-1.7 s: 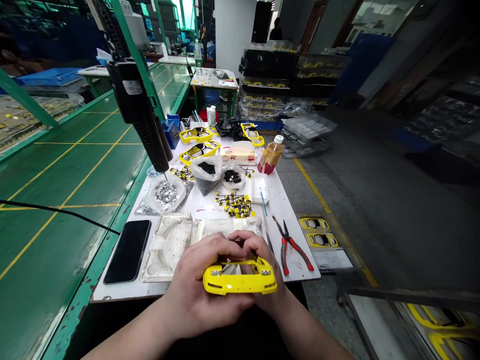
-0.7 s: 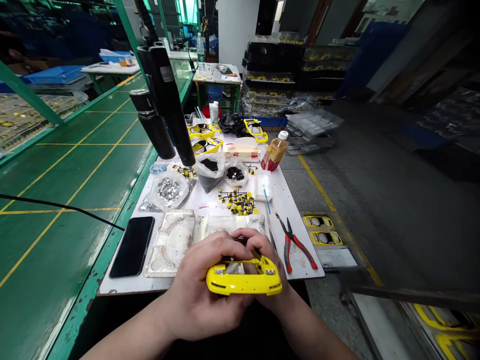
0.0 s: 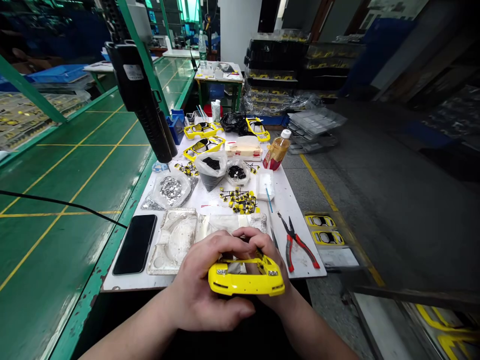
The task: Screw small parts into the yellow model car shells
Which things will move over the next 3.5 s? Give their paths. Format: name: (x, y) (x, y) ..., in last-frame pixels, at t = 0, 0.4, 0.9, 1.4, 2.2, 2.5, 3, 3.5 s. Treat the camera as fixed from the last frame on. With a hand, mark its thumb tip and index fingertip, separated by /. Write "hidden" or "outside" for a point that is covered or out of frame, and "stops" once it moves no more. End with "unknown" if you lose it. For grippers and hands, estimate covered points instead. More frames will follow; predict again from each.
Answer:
left hand: (264, 326)/(252, 252) (261, 321)/(251, 250) (259, 320)/(248, 253) (264, 321)/(248, 256) (257, 297)/(257, 261) (261, 330)/(252, 250) (258, 326)/(250, 250) (258, 321)/(246, 260)

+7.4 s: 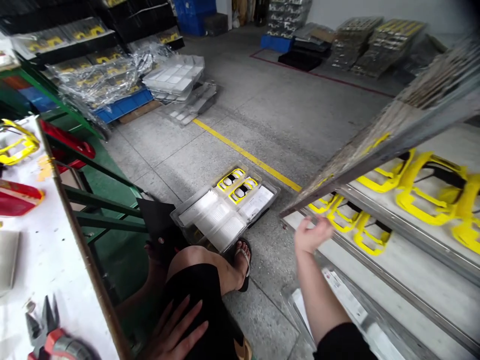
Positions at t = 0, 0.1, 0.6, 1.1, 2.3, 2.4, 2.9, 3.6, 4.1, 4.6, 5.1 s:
yellow model car shell: (244, 190) (244, 190) (244, 190) (237, 191) outside outside outside outside outside outside outside
left hand: (192, 359)/(206, 323) (192, 355)/(207, 323) (193, 338)/(209, 324) (198, 335)/(210, 317) unknown
right hand: (303, 214)/(315, 213) (272, 212)/(278, 210) (221, 204)/(226, 199) (224, 197)/(227, 193) unknown

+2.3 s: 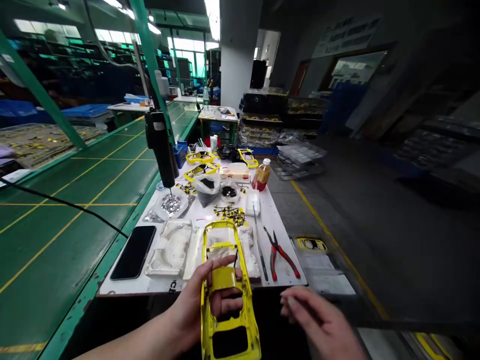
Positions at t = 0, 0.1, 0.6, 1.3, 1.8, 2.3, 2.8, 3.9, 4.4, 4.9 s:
yellow model car shell: (227, 290) (219, 290) (217, 294) (221, 295) (219, 296) (217, 310) (215, 311) (217, 307) (225, 327) (233, 334)
small black and yellow rod part: hidden hidden hidden (228, 193) (220, 193) (244, 260) (245, 276) (237, 260) (232, 282) (247, 288)
left hand: (215, 256)/(235, 257) (209, 265)/(230, 264) (197, 279)/(226, 276) (199, 285)/(228, 280) (198, 286)/(227, 279) (202, 292)/(229, 281) (202, 294)/(229, 282) (201, 289)/(229, 278) (206, 292)/(240, 298) (218, 268)/(248, 289)
right hand: (289, 302)/(280, 298) (284, 273)/(279, 274) (225, 208)/(226, 207) (230, 208)/(233, 203) (228, 193)/(231, 198) (249, 253)/(244, 256) (254, 268)/(249, 266) (240, 257)/(236, 264) (239, 292)/(241, 304) (258, 290)/(252, 297)

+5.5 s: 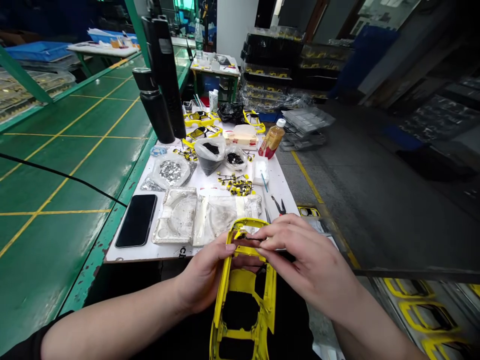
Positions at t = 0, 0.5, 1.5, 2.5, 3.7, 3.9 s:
yellow model car shell: (245, 288) (237, 285) (239, 289) (239, 290) (237, 281) (237, 281)
small black and yellow rod part: (245, 236) (234, 241) (245, 240) (241, 240) (237, 234) (237, 234)
left hand: (239, 245)/(256, 239) (236, 253)/(249, 236) (240, 238)/(246, 236) (238, 239)/(232, 229) (234, 233)/(226, 226) (234, 233)/(227, 226)
right hand: (265, 249)/(261, 253) (251, 252)/(237, 251) (260, 245)/(257, 227) (256, 240)/(258, 229) (252, 235)/(254, 225) (252, 235)/(254, 225)

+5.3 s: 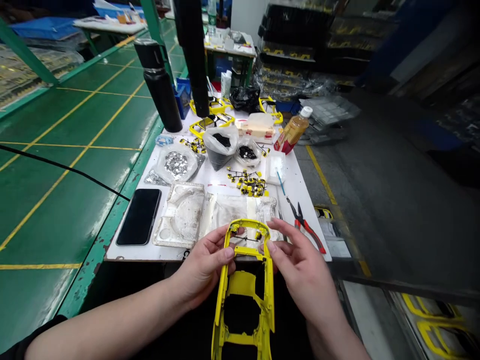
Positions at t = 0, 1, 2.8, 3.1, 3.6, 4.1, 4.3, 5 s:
yellow model car shell: (245, 288) (241, 269) (245, 246) (246, 245) (245, 256) (244, 264) (244, 265) (242, 286)
small black and yellow rod part: (248, 236) (243, 246) stops
black electric screwdriver: (193, 50) (193, 50) (193, 50) (193, 50) (193, 50) (193, 50) (193, 50) (209, 112)
left hand: (239, 249)/(242, 230) (237, 258)/(243, 235) (238, 264)/(245, 238) (239, 264)/(247, 237) (237, 262)/(245, 236) (237, 262)/(245, 237) (237, 262)/(245, 237) (239, 258)/(243, 236)
right hand: (267, 242)/(271, 222) (217, 144)/(224, 144) (137, 184)/(154, 175) (135, 181)/(153, 168) (158, 175)/(168, 164) (153, 159)/(165, 149) (156, 153)/(170, 146) (147, 74)/(168, 66)

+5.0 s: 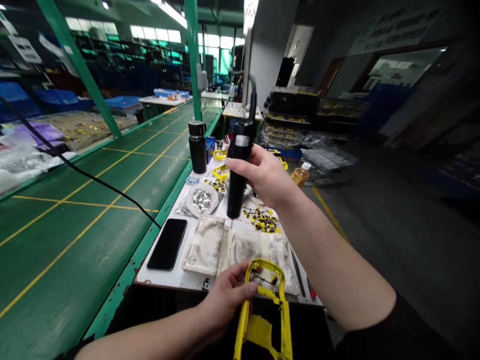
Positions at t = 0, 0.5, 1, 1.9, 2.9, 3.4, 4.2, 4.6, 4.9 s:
yellow model car shell: (262, 320) (265, 335) (264, 330) (262, 327) (263, 335) (263, 338) (264, 340) (264, 339) (267, 332)
black electric screwdriver: (239, 168) (298, 225) (287, 222) (287, 225) (294, 222) (298, 225) (301, 224) (278, 192) (279, 145)
right hand: (226, 161)/(228, 152) (298, 229)/(282, 212) (279, 233)/(271, 217) (262, 233)/(265, 228) (264, 229)/(266, 230) (265, 228)/(267, 236) (265, 226)/(268, 241) (263, 215)/(265, 207) (300, 247)/(296, 243)

